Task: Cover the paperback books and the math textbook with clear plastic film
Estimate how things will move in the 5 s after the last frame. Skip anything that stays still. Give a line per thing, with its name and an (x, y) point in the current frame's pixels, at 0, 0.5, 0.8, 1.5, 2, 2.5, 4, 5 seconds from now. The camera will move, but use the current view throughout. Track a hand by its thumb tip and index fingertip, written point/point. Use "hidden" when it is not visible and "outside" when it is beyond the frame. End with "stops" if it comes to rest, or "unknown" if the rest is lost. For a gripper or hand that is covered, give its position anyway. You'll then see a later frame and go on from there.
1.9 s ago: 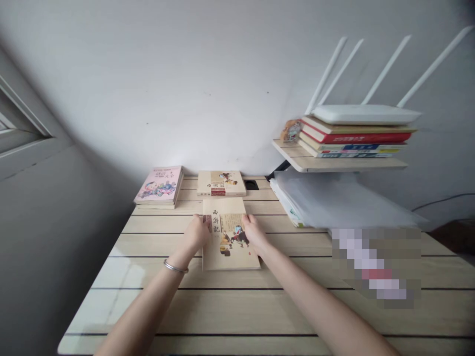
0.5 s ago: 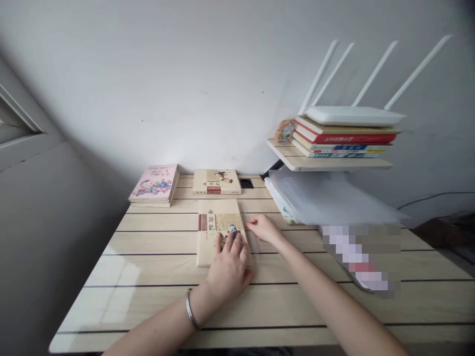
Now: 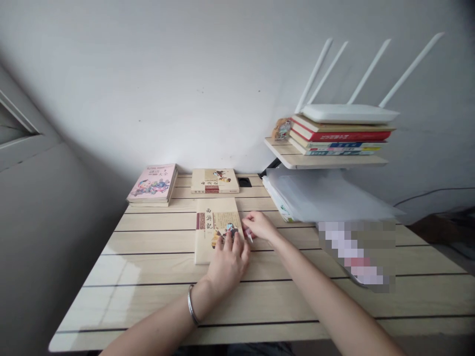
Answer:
beige illustrated paperback book: (218, 228) (217, 222) (216, 222) (217, 223) (217, 222) (217, 221) (216, 221) (205, 232)
left hand: (246, 259)/(247, 241) (213, 262)/(217, 249) (215, 248)/(217, 235) (216, 243)/(223, 231) (214, 249)/(218, 246) (213, 251)/(219, 246) (217, 244)/(235, 228) (174, 223)/(177, 217)
right hand: (243, 221)/(245, 224) (234, 247)/(238, 250) (235, 247)/(238, 250) (235, 249)/(238, 251) (236, 249)/(238, 250) (236, 247)/(238, 249) (233, 248)/(222, 239) (237, 225)/(243, 220)

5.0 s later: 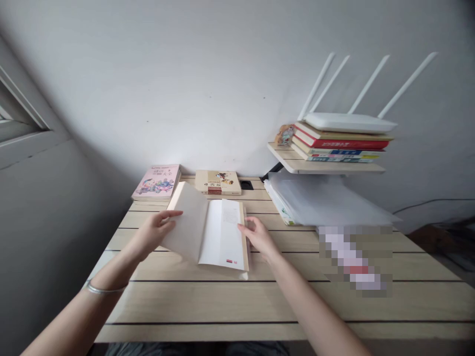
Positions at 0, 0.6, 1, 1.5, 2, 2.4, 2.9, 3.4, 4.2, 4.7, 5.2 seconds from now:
beige illustrated paperback book: (208, 231) (226, 258) (224, 242) (223, 253) (224, 258) (223, 259) (223, 258) (228, 253) (229, 257) (229, 260) (230, 265)
clear plastic book cover film: (226, 238) (224, 224) (214, 215) (212, 206) (213, 207) (215, 207) (216, 210) (217, 208) (212, 208) (211, 211) (212, 222)
right hand: (239, 226)/(244, 221) (224, 208)/(218, 200) (217, 206)/(209, 198) (220, 206)/(217, 188) (221, 219)/(220, 213) (223, 220)/(227, 224) (224, 217)/(226, 221) (247, 209)/(248, 218) (239, 211)/(245, 217) (241, 220)/(246, 224) (237, 226)/(240, 225)

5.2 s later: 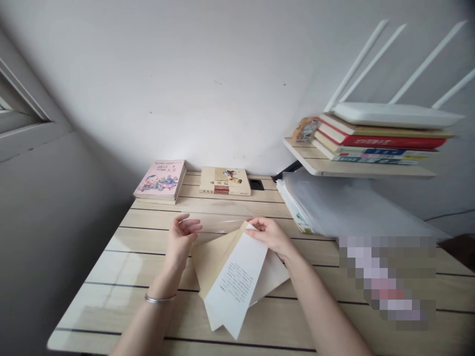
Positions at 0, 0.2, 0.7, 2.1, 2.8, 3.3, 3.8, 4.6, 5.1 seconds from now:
beige illustrated paperback book: (236, 275) (235, 273) (234, 267) (234, 267) (234, 267) (238, 264) (237, 262) (234, 262) (221, 244)
clear plastic book cover film: (217, 225) (219, 227) (218, 217) (218, 216) (220, 217) (222, 217) (220, 215) (221, 213) (219, 200)
left hand: (198, 232)/(188, 217) (200, 227)/(189, 216) (202, 228)/(191, 217) (198, 236)/(191, 228) (196, 235)/(194, 233) (201, 236)/(195, 234) (198, 235)/(195, 234) (196, 232)/(191, 229) (196, 211)/(191, 209)
right hand: (245, 232)/(248, 230) (245, 230)/(249, 226) (247, 221)/(252, 222) (251, 219)/(254, 221) (251, 218)/(257, 220) (253, 222)/(254, 215) (249, 217)/(249, 215) (252, 217)/(254, 225) (250, 208)/(251, 218)

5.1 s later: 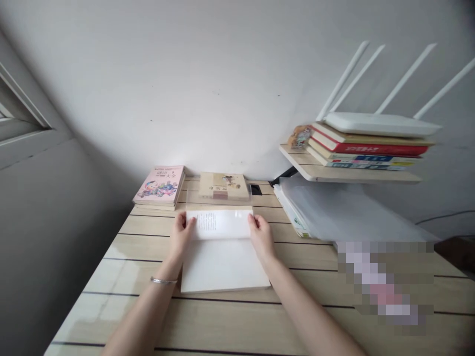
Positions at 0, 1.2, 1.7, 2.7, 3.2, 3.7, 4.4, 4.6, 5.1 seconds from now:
left hand: (196, 217)/(191, 214) (202, 225)/(194, 215) (201, 223)/(193, 217) (203, 227)/(195, 217) (199, 221)/(199, 221) (199, 220)/(197, 221) (201, 223)/(196, 222) (201, 223)/(196, 217) (200, 222)/(195, 218)
right hand: (250, 213)/(250, 223) (247, 219)/(249, 230) (246, 223)/(249, 231) (244, 225)/(242, 224) (246, 221)/(243, 225) stops

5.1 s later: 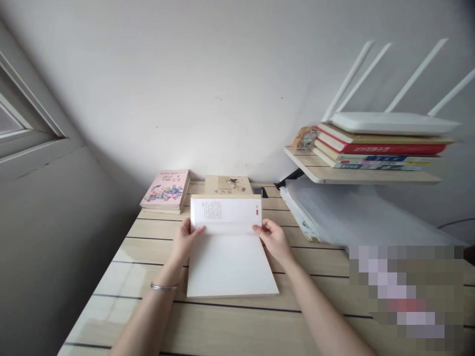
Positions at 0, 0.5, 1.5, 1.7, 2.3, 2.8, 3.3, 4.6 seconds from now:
beige illustrated paperback book: (229, 246) (230, 245) (230, 246) (230, 245) (229, 266) (230, 266) (225, 268) (230, 269)
clear plastic book cover film: (226, 211) (227, 209) (228, 212) (228, 211) (225, 241) (229, 264) stops
left hand: (205, 226)/(200, 222) (203, 226)/(199, 220) (203, 227)/(200, 218) (203, 226)/(199, 218) (179, 244)/(183, 238) (196, 255)/(210, 248) (214, 273)/(216, 248) (198, 266)/(194, 270)
right hand: (253, 226)/(259, 231) (252, 226)/(260, 232) (251, 227)/(251, 226) (251, 226)/(252, 220) (256, 245)/(258, 244) (270, 255)/(251, 260) (235, 282)/(226, 252) (227, 325)/(221, 285)

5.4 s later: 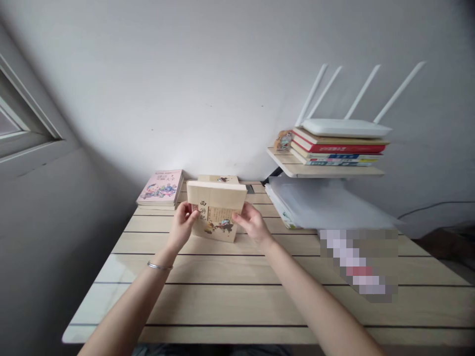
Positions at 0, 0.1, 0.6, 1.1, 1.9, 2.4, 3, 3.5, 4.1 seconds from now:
beige illustrated paperback book: (216, 211) (219, 210) (221, 213) (222, 212) (220, 207) (215, 237) (215, 236) (212, 236) (215, 229)
clear plastic book cover film: (216, 211) (219, 210) (221, 213) (222, 212) (220, 207) (215, 237) (217, 237) (214, 237) (217, 232)
left hand: (199, 210)/(195, 211) (200, 209)/(196, 209) (204, 214)/(200, 218) (204, 207)/(202, 207) (208, 208)/(201, 208) (205, 229)/(199, 230) (236, 244)/(233, 231) (238, 238)/(236, 226) (220, 253)/(224, 240)
right hand: (234, 216)/(234, 206) (235, 217)/(237, 203) (239, 217)/(239, 211) (240, 215)/(239, 212) (239, 207)/(237, 208) (228, 229)/(231, 236) (240, 232)/(243, 230) (241, 231)/(243, 224) (241, 250)/(241, 246)

